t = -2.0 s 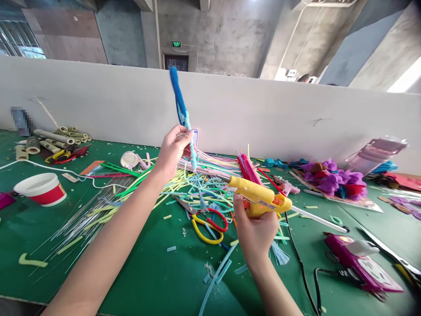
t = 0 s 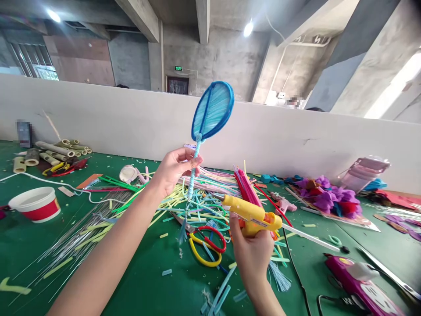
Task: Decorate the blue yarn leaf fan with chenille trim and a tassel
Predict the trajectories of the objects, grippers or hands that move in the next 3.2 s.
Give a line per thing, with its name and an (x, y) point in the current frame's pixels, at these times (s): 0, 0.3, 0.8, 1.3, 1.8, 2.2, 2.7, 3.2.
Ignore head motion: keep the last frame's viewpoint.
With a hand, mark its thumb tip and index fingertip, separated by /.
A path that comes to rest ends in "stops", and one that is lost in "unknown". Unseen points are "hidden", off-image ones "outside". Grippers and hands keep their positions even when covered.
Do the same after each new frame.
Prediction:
blue yarn leaf fan with tassel: (210, 117) (190, 119) (188, 117) (190, 115) (181, 119) (169, 133) (182, 211) (184, 217)
yellow hot glue gun: (251, 215) (242, 217) (239, 219) (237, 219) (241, 216) (256, 206) (251, 206) (251, 206)
left hand: (207, 161)/(199, 160) (203, 156)/(191, 156) (200, 156)/(192, 157) (201, 158)/(188, 159) (188, 144)/(191, 153) (171, 149)/(173, 160) (183, 223)/(177, 239) (186, 229)/(171, 247)
right hand: (231, 213)/(236, 230) (228, 217)/(233, 229) (223, 219)/(228, 215) (223, 220)/(227, 216) (225, 217)/(231, 234) (238, 203)/(241, 204) (233, 205)/(239, 208) (233, 205)/(234, 205)

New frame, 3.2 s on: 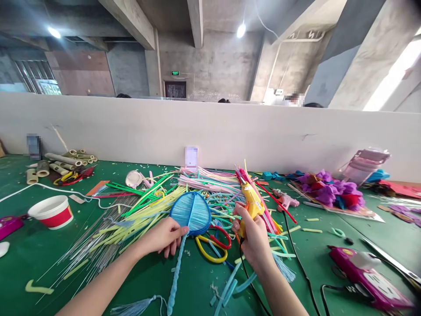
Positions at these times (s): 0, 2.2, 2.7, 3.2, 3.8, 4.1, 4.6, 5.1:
yellow hot glue gun: (251, 203) (258, 232) (260, 233) stops
right hand: (234, 203)/(236, 203) (258, 240)/(268, 256) (260, 239)/(274, 255) (259, 221)/(268, 233) (200, 223)/(201, 229) (193, 232)/(193, 238) (191, 236)/(190, 243) (187, 246)/(186, 252)

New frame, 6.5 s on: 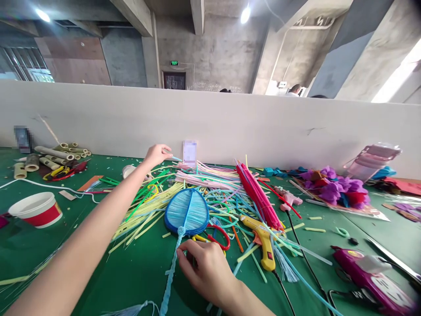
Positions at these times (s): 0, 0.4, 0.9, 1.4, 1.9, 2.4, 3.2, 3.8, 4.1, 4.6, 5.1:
short light blue chenille piece: (175, 159) (194, 215) (193, 221) (190, 223) (192, 223) (193, 228) (192, 227) (190, 227) (192, 227) (190, 228) (192, 235)
left hand: (175, 154)/(173, 151) (191, 210)/(190, 207) (187, 218)/(182, 222) (184, 218)/(177, 229) (186, 216)/(183, 228) (191, 231)/(187, 234) (191, 230)/(186, 233) (190, 222)/(185, 229) (192, 227)/(188, 231) (192, 225)/(186, 231) (192, 236)/(187, 241)
right hand: (181, 251)/(178, 256) (198, 221)/(200, 217) (198, 223)/(199, 227) (196, 223)/(201, 233) (203, 220)/(202, 226) (201, 222)/(196, 224) (200, 224)/(196, 225) (192, 230)/(192, 228) (197, 226)/(195, 228) (195, 230)/(192, 228) (191, 237)/(193, 241)

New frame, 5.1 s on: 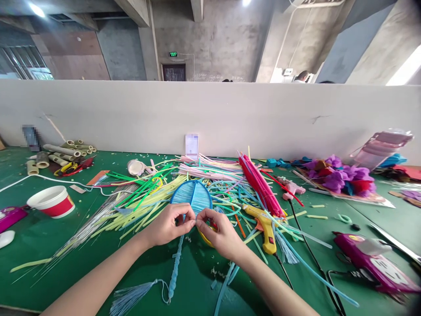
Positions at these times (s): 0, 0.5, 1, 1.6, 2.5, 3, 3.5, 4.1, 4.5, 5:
left hand: (195, 222)/(192, 227) (192, 209)/(187, 215) (196, 209)/(191, 216) (198, 220)/(193, 225) (199, 228)/(193, 232) (199, 227)/(192, 231) (198, 224)/(195, 225) (199, 226)/(188, 228) (201, 224)/(191, 225) (200, 217)/(194, 222)
right hand: (195, 223)/(197, 227) (195, 220)/(195, 211) (199, 218)/(194, 218) (198, 221)/(195, 224) (191, 228)/(196, 224) (194, 224)/(199, 220) (197, 217)/(201, 215) (203, 217)/(200, 214) (201, 215)/(201, 219) (201, 213)/(199, 219)

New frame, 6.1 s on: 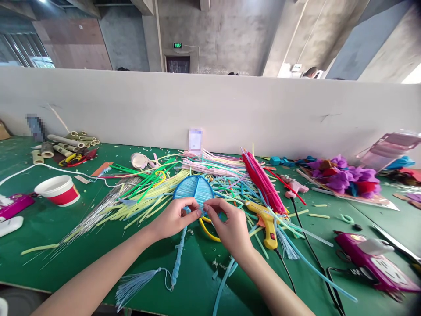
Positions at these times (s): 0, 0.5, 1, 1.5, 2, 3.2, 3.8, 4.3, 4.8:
left hand: (205, 211)/(200, 216) (200, 205)/(195, 211) (201, 207)/(198, 211) (202, 202)/(200, 210) (201, 202)/(198, 211) (202, 202)/(201, 205) (202, 207)/(198, 214) (201, 208)/(197, 214) (202, 204)/(200, 211)

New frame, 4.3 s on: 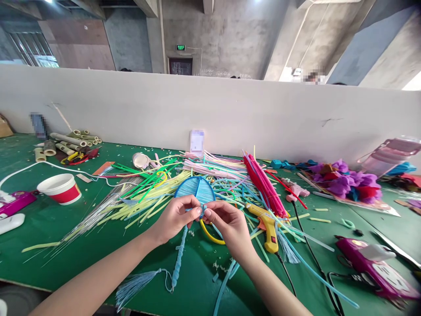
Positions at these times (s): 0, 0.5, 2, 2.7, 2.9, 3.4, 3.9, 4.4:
left hand: (204, 209)/(199, 216) (204, 205)/(202, 212) (205, 209)/(198, 216) (205, 212)/(199, 218) (206, 210)/(202, 218) (205, 217)/(200, 222) (204, 220)/(199, 223) (204, 207)/(199, 215)
right hand: (204, 212)/(204, 209) (206, 212)/(207, 207) (208, 214)/(207, 211) (203, 213)/(206, 211) (205, 211)/(208, 207) (205, 213)/(207, 215) (208, 218)/(206, 221) (210, 213)/(208, 211)

